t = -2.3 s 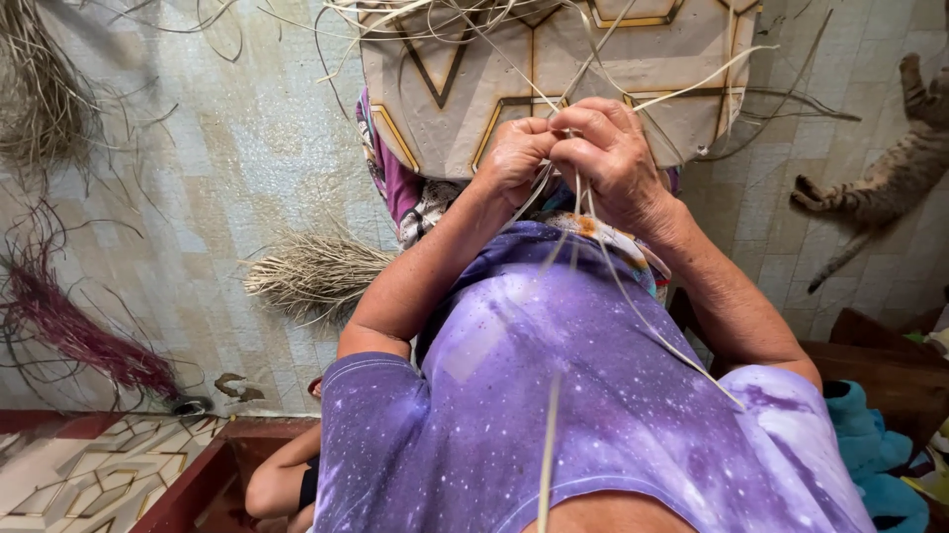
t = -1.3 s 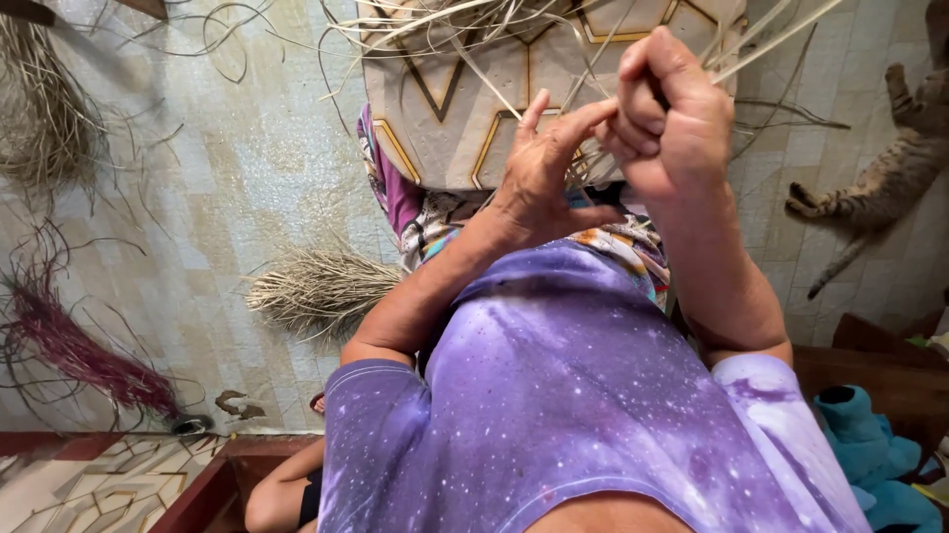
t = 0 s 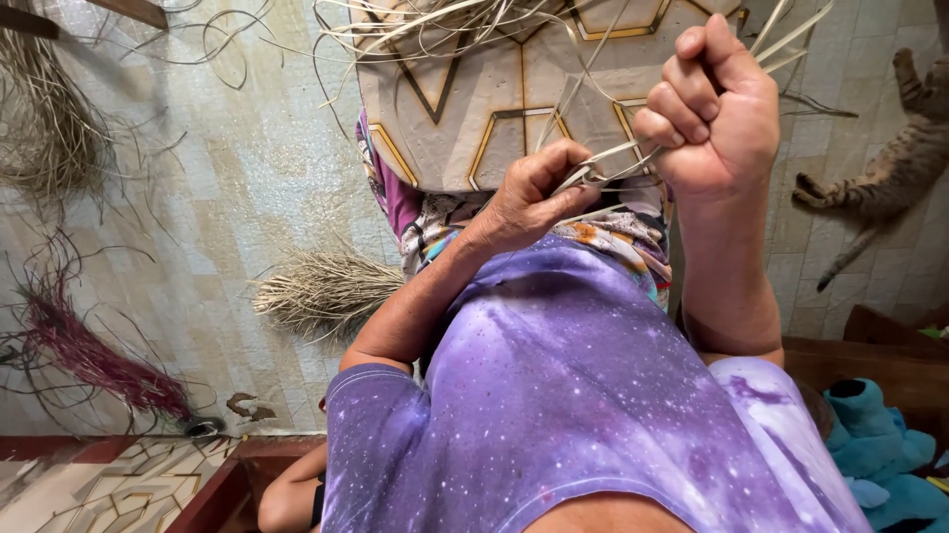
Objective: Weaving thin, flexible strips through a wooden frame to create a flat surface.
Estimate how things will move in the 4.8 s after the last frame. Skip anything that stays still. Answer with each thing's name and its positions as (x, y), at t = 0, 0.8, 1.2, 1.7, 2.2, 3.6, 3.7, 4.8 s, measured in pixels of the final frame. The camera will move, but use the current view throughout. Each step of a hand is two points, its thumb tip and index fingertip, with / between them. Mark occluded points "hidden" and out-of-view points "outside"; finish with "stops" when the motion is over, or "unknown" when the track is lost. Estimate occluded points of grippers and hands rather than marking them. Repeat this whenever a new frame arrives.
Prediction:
knotted bunch of pale strips: (601, 166) (613, 161) (593, 178) (600, 182) (606, 184) (601, 195) (599, 196) (604, 184)
left hand: (597, 193)/(595, 178) (583, 179)/(582, 202) (582, 175)/(583, 196) (588, 173)/(586, 180) (595, 184)/(588, 185) (590, 209)/(613, 201) (594, 214)/(611, 205) (596, 187)/(595, 197)
right hand: (714, 19)/(692, 50) (824, 69)/(914, 32) (593, 200)/(602, 187) (608, 177)/(616, 186) (617, 176)/(626, 182) (613, 194)/(622, 200) (610, 197)/(619, 202) (620, 178)/(629, 195)

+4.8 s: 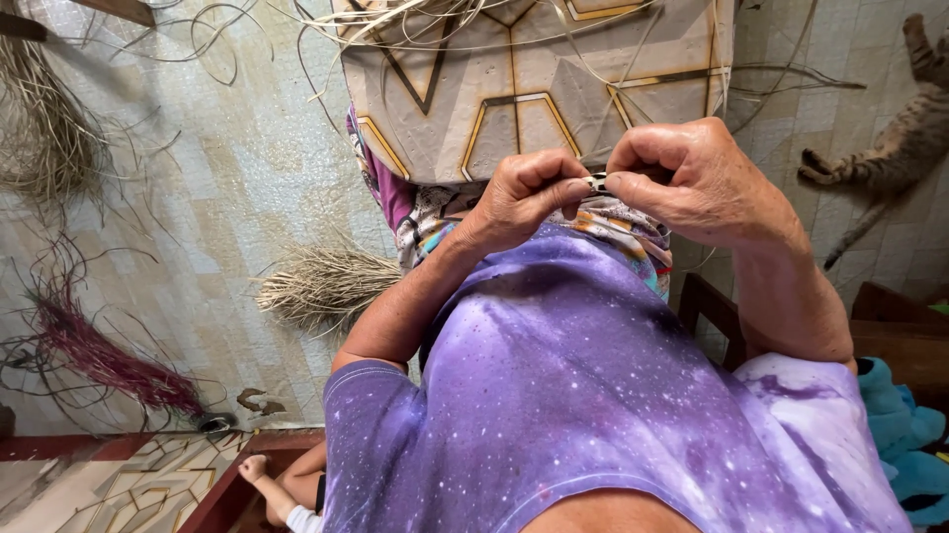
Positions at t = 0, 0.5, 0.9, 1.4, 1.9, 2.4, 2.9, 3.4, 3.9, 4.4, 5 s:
knotted bunch of pale strips: (596, 182) (599, 173) (591, 174) (596, 179) (598, 178) (594, 178) (593, 186) (578, 158) (563, 170) (555, 165) (554, 156)
left hand: (588, 185)/(587, 195) (590, 183)/(593, 176) (579, 182)/(593, 175) (585, 187)/(592, 181) (582, 187)/(589, 173) (573, 186)/(592, 167) (582, 192)/(590, 177) (384, 95)/(390, 79) (575, 199)/(584, 154) (565, 166)/(566, 158) (563, 154)/(566, 150)
right hand: (613, 176)/(623, 193) (614, 167)/(623, 184) (605, 184)/(605, 165) (608, 182)/(604, 167) (618, 178)/(621, 180) (597, 182)/(595, 206) (600, 180)/(602, 212) (623, 175)/(619, 194) (578, 178)/(574, 191) (587, 166)/(574, 185) (576, 174)/(564, 178)

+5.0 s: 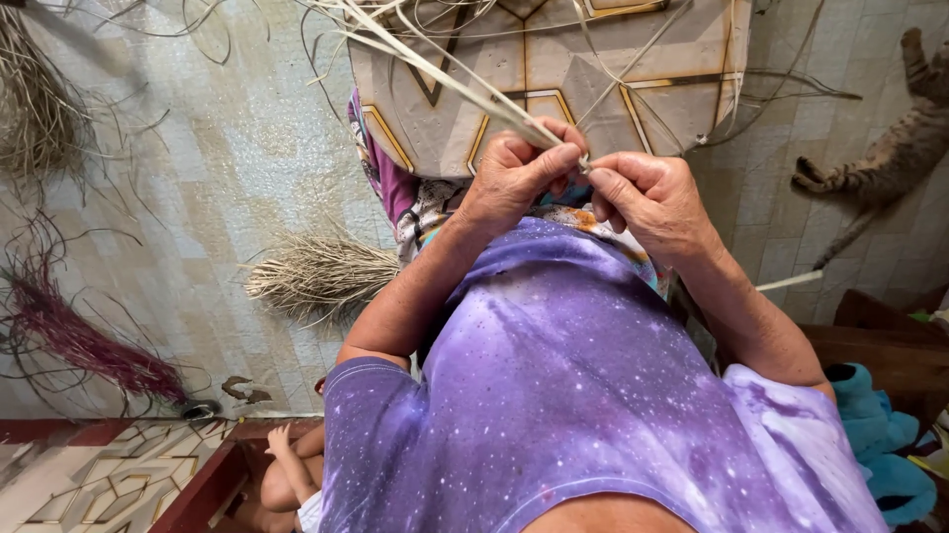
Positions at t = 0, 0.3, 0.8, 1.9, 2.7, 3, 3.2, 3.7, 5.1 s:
left hand: (582, 151)/(583, 147) (577, 169)/(565, 169) (583, 165)/(579, 156) (566, 151)/(572, 140) (555, 139)/(563, 145) (566, 130)/(567, 135) (561, 132)/(567, 138) (567, 135)/(576, 138) (451, 9)/outside
right hand: (591, 172)/(579, 176) (600, 160)/(589, 171) (594, 161)/(579, 167) (592, 152)/(575, 151) (585, 151)/(571, 152) (580, 162)/(569, 154) (577, 163)/(567, 181) (570, 163)/(567, 169) (583, 184)/(571, 187)

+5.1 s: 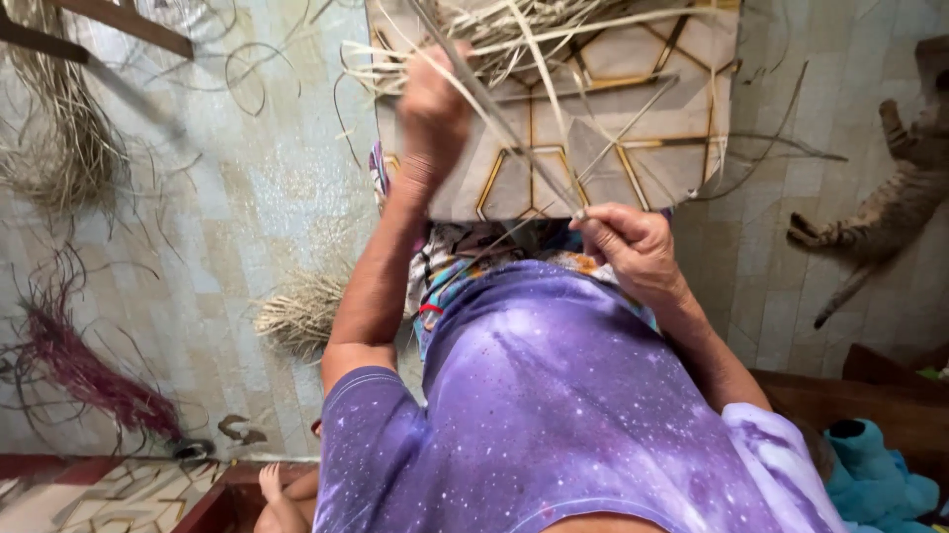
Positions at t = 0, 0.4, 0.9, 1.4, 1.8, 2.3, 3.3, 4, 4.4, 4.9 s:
knotted bunch of pale strips: (566, 200) (575, 184) (597, 141) (570, 175) (553, 180) (546, 166) (584, 135) (542, 202) (560, 151) (547, 151)
loose pile of pale strips: (504, 33) outside outside hidden hidden hidden hidden hidden hidden hidden
single long pale strip: hidden hidden hidden hidden hidden hidden hidden hidden (407, 78) (498, 103)
left hand: (473, 71)/(474, 44) (544, 4)/outside outside (579, 188)/(591, 166) (437, 87)/(448, 91) (379, 41)/(383, 48) (317, 217)/(309, 213) (490, 129)/(493, 125) (410, 78)/(409, 79) (470, 193)/(469, 180)
right hand: (586, 223)/(575, 225) (598, 201)/(588, 206) (611, 151)/(599, 160) (576, 189)/(574, 203) (607, 224)/(605, 229) (599, 218)/(591, 228) (591, 142)/(589, 149) (565, 217)/(571, 226) (579, 169)/(586, 187) (563, 186)/(576, 162)

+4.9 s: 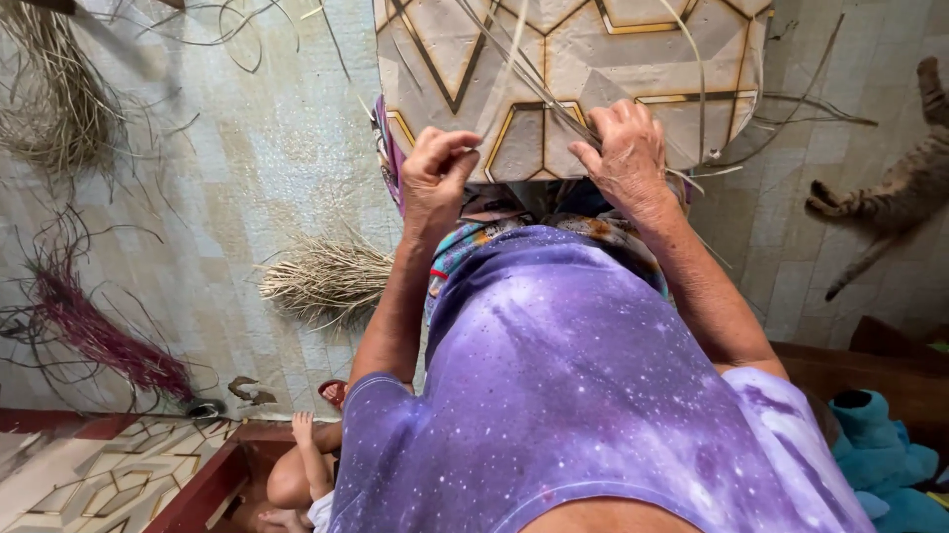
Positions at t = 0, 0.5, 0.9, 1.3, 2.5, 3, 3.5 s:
single long pale strip: (512, 52) (640, 71) (625, 55) (556, 83) (647, 74) (738, 89) (888, 125)
left hand: (479, 153)/(479, 138) (523, 174)/(527, 168) (472, 150)/(465, 124) (581, 161)/(601, 144) (626, 175)/(628, 171) (621, 178)/(619, 173) (586, 123)/(591, 124)
right hand: (577, 150)/(592, 123) (579, 137)/(569, 125) (633, 105)/(627, 102) (603, 174)/(595, 179) (664, 156)/(700, 122) (613, 184)/(616, 178) (667, 194)/(673, 205)

